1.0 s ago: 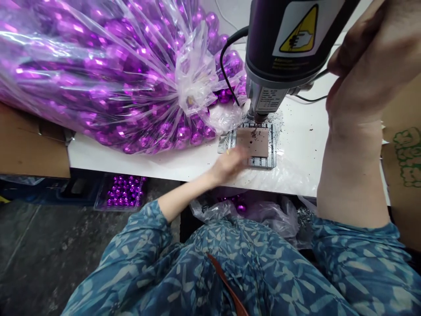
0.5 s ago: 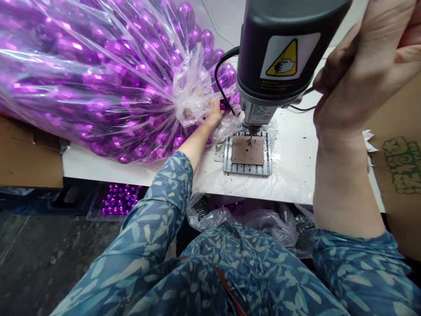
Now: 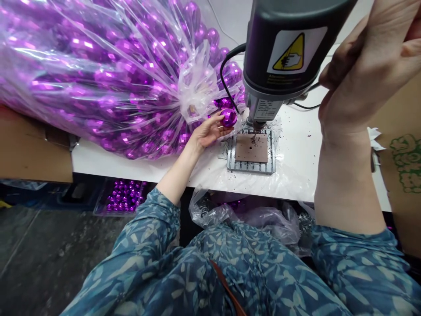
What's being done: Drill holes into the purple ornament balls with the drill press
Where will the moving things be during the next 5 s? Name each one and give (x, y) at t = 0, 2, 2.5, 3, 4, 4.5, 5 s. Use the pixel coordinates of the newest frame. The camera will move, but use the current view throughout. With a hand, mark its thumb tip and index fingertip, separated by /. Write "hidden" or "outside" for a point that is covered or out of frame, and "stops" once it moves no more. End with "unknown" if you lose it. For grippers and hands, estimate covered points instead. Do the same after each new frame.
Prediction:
purple ornament ball: hidden hidden (226, 105) (223, 112) (349, 266) hidden hidden
left hand: (226, 113)/(228, 111) (258, 169)/(265, 174) (226, 103)/(226, 106) (228, 112)/(227, 105) (352, 256)/(348, 252) (247, 149)/(254, 153) (229, 114)/(225, 105)

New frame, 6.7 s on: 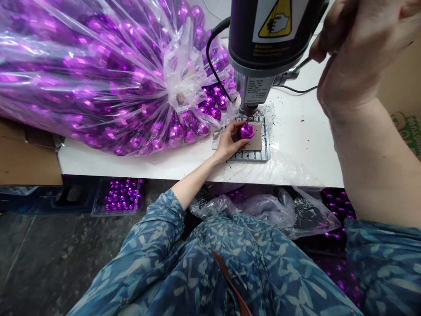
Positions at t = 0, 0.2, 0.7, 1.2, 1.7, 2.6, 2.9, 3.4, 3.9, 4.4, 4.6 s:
drill press feed lever: (307, 61) (308, 60) (301, 74) (299, 81) (299, 85) (305, 66) stops
purple ornament ball: (246, 132) (247, 132) (247, 132) (247, 132) (247, 132) (238, 193) hidden hidden hidden hidden hidden
purple ornament ball: hidden hidden hidden hidden hidden hidden hidden (219, 104) (227, 123) (240, 129) (242, 129)
left hand: (250, 140)/(244, 122) (252, 142)/(245, 125) (251, 142)/(245, 125) (251, 143)/(246, 125) (252, 141)/(246, 125) (240, 201)/(246, 194) (243, 197)/(240, 198) (226, 106)/(222, 99) (223, 115)/(223, 116) (241, 131)/(234, 123) (245, 134)/(237, 124)

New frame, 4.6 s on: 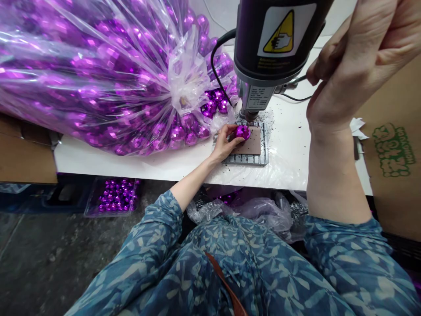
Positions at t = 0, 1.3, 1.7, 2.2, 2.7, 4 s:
drill press feed lever: (305, 78) (307, 70) (299, 85) (297, 92) (297, 95) (307, 71)
left hand: (245, 138)/(237, 128) (250, 145)/(244, 129) (251, 145)/(245, 130) (251, 145)/(245, 130) (251, 145)/(244, 130) (230, 108)/(230, 101)
right hand: outside/(352, 34) outside/(349, 24) (364, 34)/(336, 81) (324, 91)/(323, 110) (309, 108)/(295, 117) unknown

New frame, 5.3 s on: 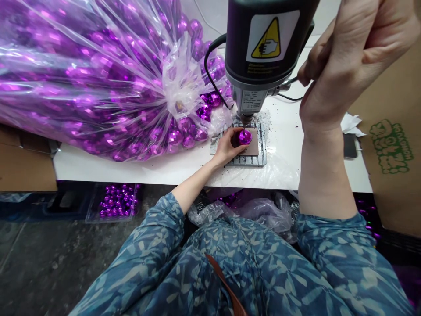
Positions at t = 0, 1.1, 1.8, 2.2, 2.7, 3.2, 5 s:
drill press feed lever: (296, 79) (290, 96) (295, 77) (295, 76) (295, 79) (294, 80) hidden
purple ornament ball: (245, 138) (244, 138) (245, 200) hidden hidden hidden hidden
purple ornament ball: hidden hidden hidden (204, 111) (220, 124) (228, 132) hidden
left hand: (248, 146)/(242, 130) (248, 147)/(241, 130) (248, 212)/(250, 192) (209, 121)/(213, 116) (211, 113)/(218, 113) (221, 125)/(230, 124) (326, 224)/(330, 210)
right hand: outside/(349, 37) (304, 108)/(292, 119) outside/(342, 36) unknown

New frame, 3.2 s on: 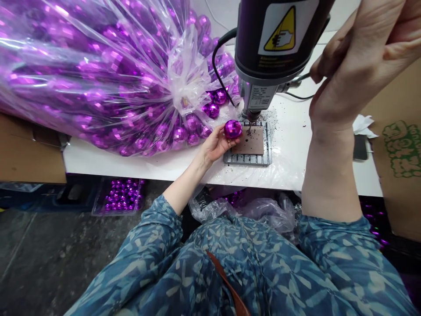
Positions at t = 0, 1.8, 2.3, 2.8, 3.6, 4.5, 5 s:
drill press feed lever: (307, 75) hidden (307, 75) (307, 76) (306, 78) (307, 78) (302, 87)
purple ornament ball: hidden hidden (221, 116) (223, 108) (237, 129) (248, 136) (249, 136)
left hand: (226, 123)/(235, 122) (331, 227)/(336, 214) (222, 120)/(225, 118) (220, 97)/(220, 97) (238, 127)/(232, 121) (254, 146)/(245, 130) (255, 144)/(246, 131)

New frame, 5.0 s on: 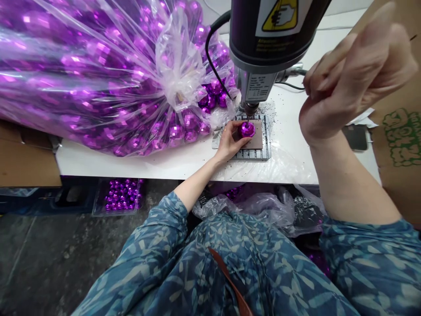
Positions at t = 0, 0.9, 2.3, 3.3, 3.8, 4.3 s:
drill press feed lever: (303, 73) (301, 82) (314, 48) hidden hidden (312, 54)
purple ornament ball: hidden hidden (222, 97) (257, 163) hidden hidden
left hand: (254, 138)/(244, 125) (253, 138)/(244, 125) (225, 104)/(224, 90) (256, 158)/(257, 153) (335, 229)/(342, 224) (222, 107)/(226, 102)
right hand: (374, 27)/(317, 28) (308, 97)/(297, 108) unknown

